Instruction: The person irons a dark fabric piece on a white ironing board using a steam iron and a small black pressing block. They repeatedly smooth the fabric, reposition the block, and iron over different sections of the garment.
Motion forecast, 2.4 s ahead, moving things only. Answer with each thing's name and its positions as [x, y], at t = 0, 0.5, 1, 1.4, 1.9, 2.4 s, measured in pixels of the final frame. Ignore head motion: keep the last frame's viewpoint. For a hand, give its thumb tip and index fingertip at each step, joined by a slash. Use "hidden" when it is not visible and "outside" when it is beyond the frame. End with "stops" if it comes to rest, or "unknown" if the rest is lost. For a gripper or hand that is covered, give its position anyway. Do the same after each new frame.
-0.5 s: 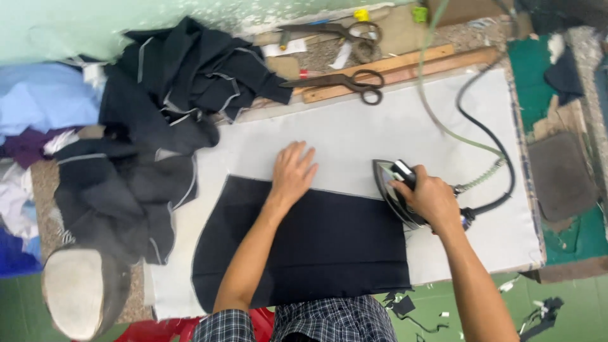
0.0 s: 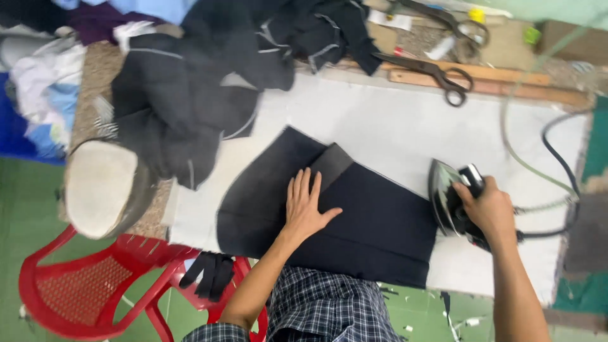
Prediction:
steam iron with black handle: [458, 201] [482, 192] [523, 182] [528, 187] [534, 183] [534, 183]
small black pressing block: [323, 171] [404, 199] [437, 193] [384, 161] [390, 160] [390, 160]
left hand: [341, 209]/[318, 172] [406, 217]/[424, 200] [437, 212]/[459, 194] [383, 180]/[402, 152] [399, 140]/[398, 125] [427, 61]/[426, 59]
right hand: [456, 185]/[482, 193] [485, 176]/[503, 178] [525, 165]/[543, 168] [536, 183]/[558, 168] [513, 157]/[526, 140] [460, 42]/[461, 33]

